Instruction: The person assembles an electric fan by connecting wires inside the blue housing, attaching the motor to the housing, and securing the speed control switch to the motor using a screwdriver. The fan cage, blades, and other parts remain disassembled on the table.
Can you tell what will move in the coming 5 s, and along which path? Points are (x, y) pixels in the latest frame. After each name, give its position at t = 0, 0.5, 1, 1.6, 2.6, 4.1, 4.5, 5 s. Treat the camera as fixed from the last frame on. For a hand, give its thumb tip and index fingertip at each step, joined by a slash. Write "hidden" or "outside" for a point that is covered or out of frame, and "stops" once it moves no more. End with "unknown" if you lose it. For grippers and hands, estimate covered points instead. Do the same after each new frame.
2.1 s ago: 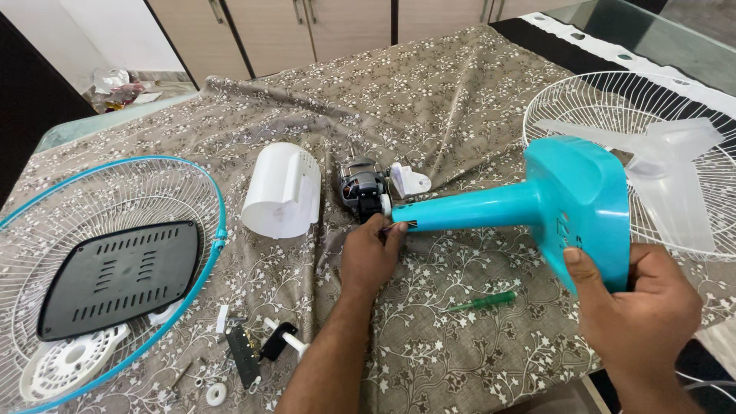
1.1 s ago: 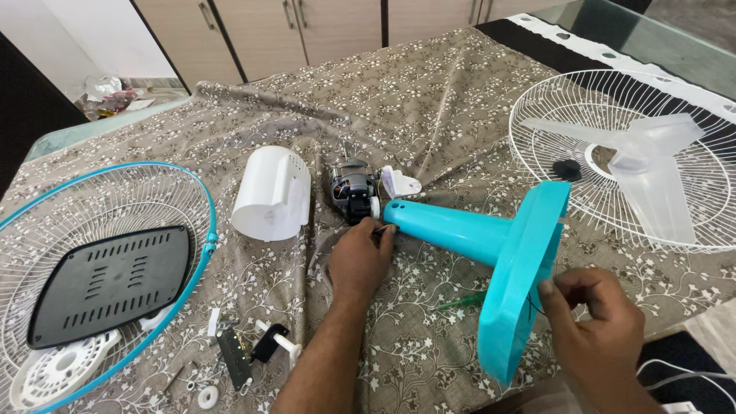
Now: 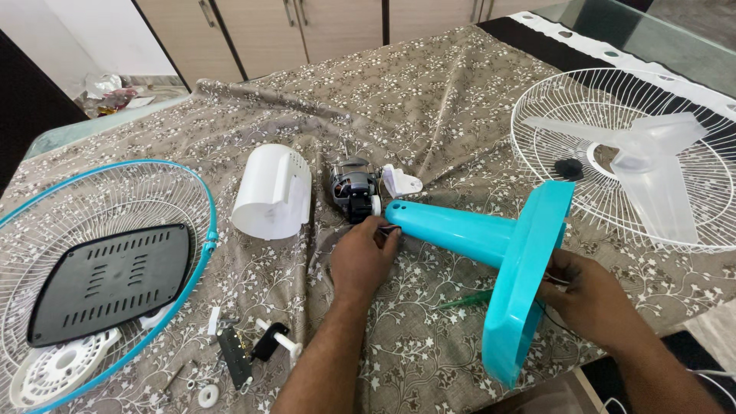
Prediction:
blue fan base housing: (509, 253) (513, 253) (515, 250) (514, 250) (503, 187) (465, 108) (435, 111) (443, 115)
left hand: (397, 233)/(385, 227) (398, 236)/(385, 225) (400, 236)/(388, 224) (398, 241)/(387, 224) (380, 229)/(361, 198) (384, 230)/(371, 217) stops
right hand: (528, 282)/(529, 265) (542, 274)/(536, 258) (562, 252)/(554, 248) (572, 250)/(590, 237) (511, 298)/(531, 280) (533, 136)/(559, 82) (495, 124)/(516, 63) (450, 194)/(475, 152)

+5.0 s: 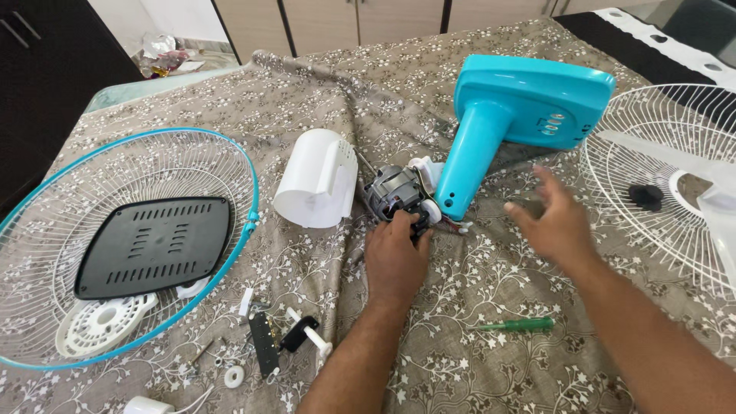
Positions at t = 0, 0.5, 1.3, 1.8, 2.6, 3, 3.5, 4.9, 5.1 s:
metal fan motor with white bracket: (397, 194) (401, 194) (409, 195) (419, 224) (426, 284) (419, 288) (413, 282) (407, 284) (419, 282)
green screwdriver: (517, 325) (517, 325) (517, 325) (517, 325) (517, 325) (507, 321) (503, 272) (516, 305) (531, 310)
left hand: (429, 234)/(416, 220) (426, 227)/(394, 193) (430, 238)/(396, 166) (452, 255)/(389, 196) (466, 327)/(398, 253) (403, 329)/(388, 270) (399, 335)/(379, 309) (441, 313)/(382, 248) (427, 318)/(402, 248)
right hand: (506, 207)/(542, 164) (475, 249)/(487, 226) (476, 248)/(489, 230) (481, 244)/(491, 231) (497, 256)/(502, 244) (499, 322)/(499, 310) (471, 278)/(482, 267) (470, 321)/(489, 253) (531, 259)/(499, 256)

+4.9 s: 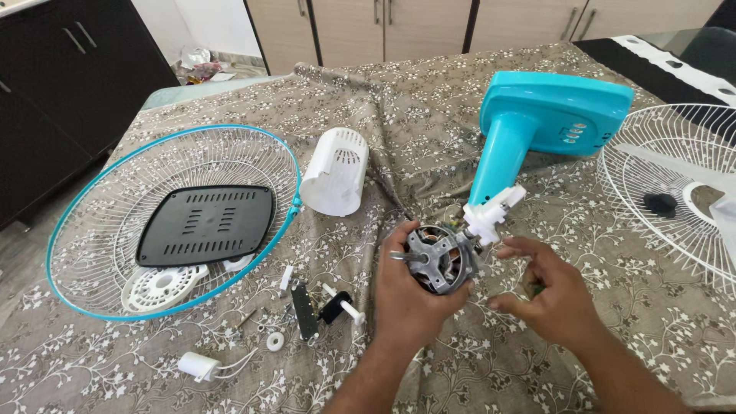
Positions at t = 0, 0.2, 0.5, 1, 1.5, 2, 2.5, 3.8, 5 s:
metal fan motor with white bracket: (438, 256) (446, 262) (469, 279) (462, 288) (463, 300) (466, 295) (461, 288) (474, 276) (474, 276)
green screwdriver: (535, 287) (549, 295) (544, 292) (533, 268) (538, 268) (514, 320) (501, 328) (567, 248) (379, 297)
white oscillation pin with black gearbox cover: (338, 305) (338, 305) (338, 305) (338, 305) (338, 305) (338, 305) (338, 305) (338, 305) (360, 298)
left hand: (467, 285)/(416, 227) (454, 292)/(435, 224) (457, 310)/(469, 248) (443, 308)/(466, 262) (456, 353)/(449, 265) (426, 273)/(425, 241) (411, 286)/(423, 273) (435, 325)/(436, 304) (371, 338)/(351, 299)
right hand: (491, 303)/(510, 242) (550, 248)/(519, 248) (526, 258)/(531, 275) (514, 264)/(515, 286) (515, 274)/(511, 285) (485, 332)/(513, 340) (484, 346)/(487, 338) (543, 241)/(547, 247) (393, 316)/(363, 287)

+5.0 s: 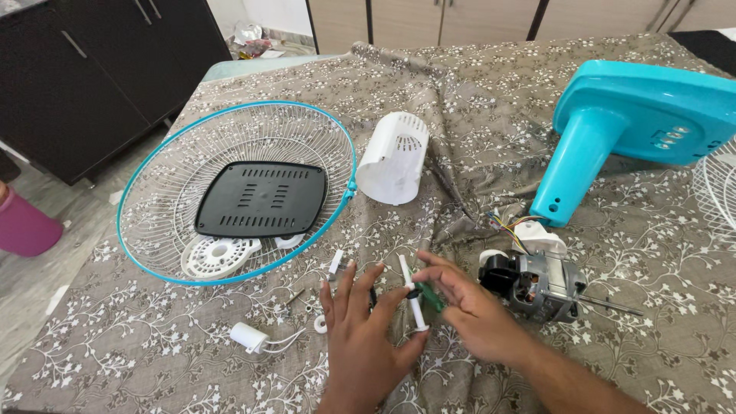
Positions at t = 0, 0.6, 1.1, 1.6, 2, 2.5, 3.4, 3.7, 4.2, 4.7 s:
white oscillation pin with black gearbox cover: (412, 292) (490, 344) (499, 313) (496, 301) (494, 299) (503, 302) (321, 311) (325, 312) (347, 313) (469, 308)
small white plastic gear: (321, 324) (321, 324) (321, 324) (321, 324) (321, 324) (321, 324) hidden hidden (376, 330) (506, 341)
left hand: (421, 335)/(405, 292) (485, 395)/(478, 341) (512, 359)/(492, 309) (503, 336)/(490, 294) (496, 336)/(489, 300) (514, 336)/(495, 303) (327, 325)/(314, 305) (328, 322)/(317, 318) (313, 330)/(351, 315) (413, 306)/(479, 316)
right hand: (443, 315)/(415, 281) (504, 362)/(479, 325) (515, 361)/(513, 309) (523, 328)/(550, 276) (517, 321)/(520, 249) (520, 317)/(519, 252) (442, 357)/(435, 331) (441, 365)/(435, 341) (451, 347)/(440, 323) (514, 354)/(504, 329)

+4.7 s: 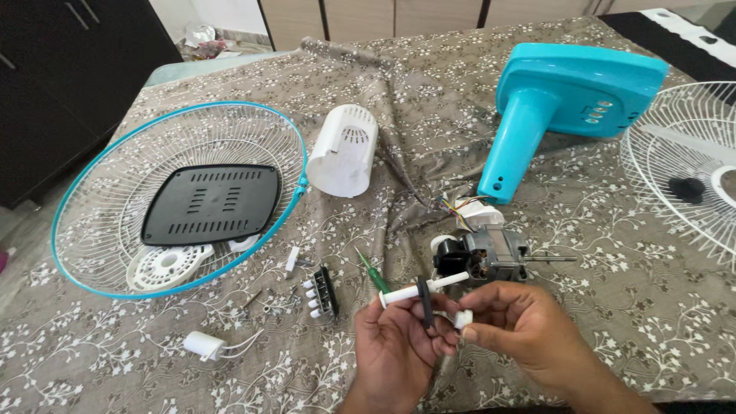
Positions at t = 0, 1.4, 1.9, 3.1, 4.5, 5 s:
white oscillation pin with black gearbox cover: (424, 292) (478, 320) (479, 321) (483, 324) (476, 327) (476, 327)
small white plastic gear: (463, 320) (502, 319) (495, 321) (499, 326) (489, 329) (489, 329)
left hand: (370, 296)/(435, 298) (448, 316)/(444, 299) (447, 316)/(444, 300) (450, 320)/(447, 305) (487, 357)/(476, 319) (484, 356)/(479, 320)
right hand: (469, 331)/(460, 308) (506, 337)/(500, 312) (505, 343)/(502, 300) (504, 330)/(496, 324) (494, 348)/(491, 315) (500, 349)/(497, 321)

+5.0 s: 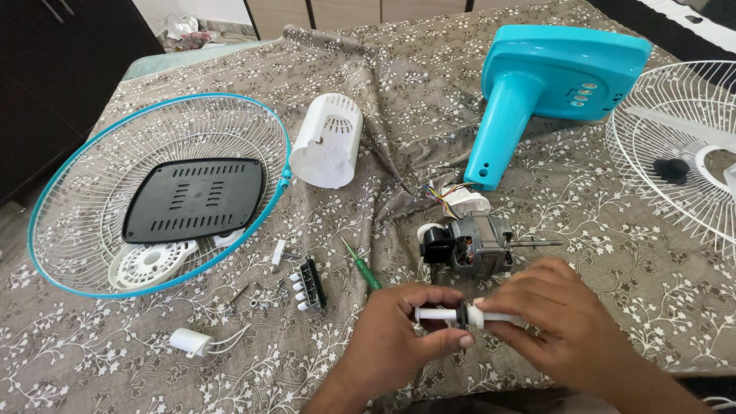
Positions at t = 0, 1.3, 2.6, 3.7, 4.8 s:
left hand: (470, 344)/(465, 308) (469, 338)/(467, 307) (465, 328)/(466, 315) (460, 327)/(461, 314) (464, 334)/(459, 322)
right hand: (486, 336)/(483, 308) (485, 339)/(480, 302) (486, 332)/(477, 312) (491, 339)/(489, 291) (501, 346)/(493, 297)

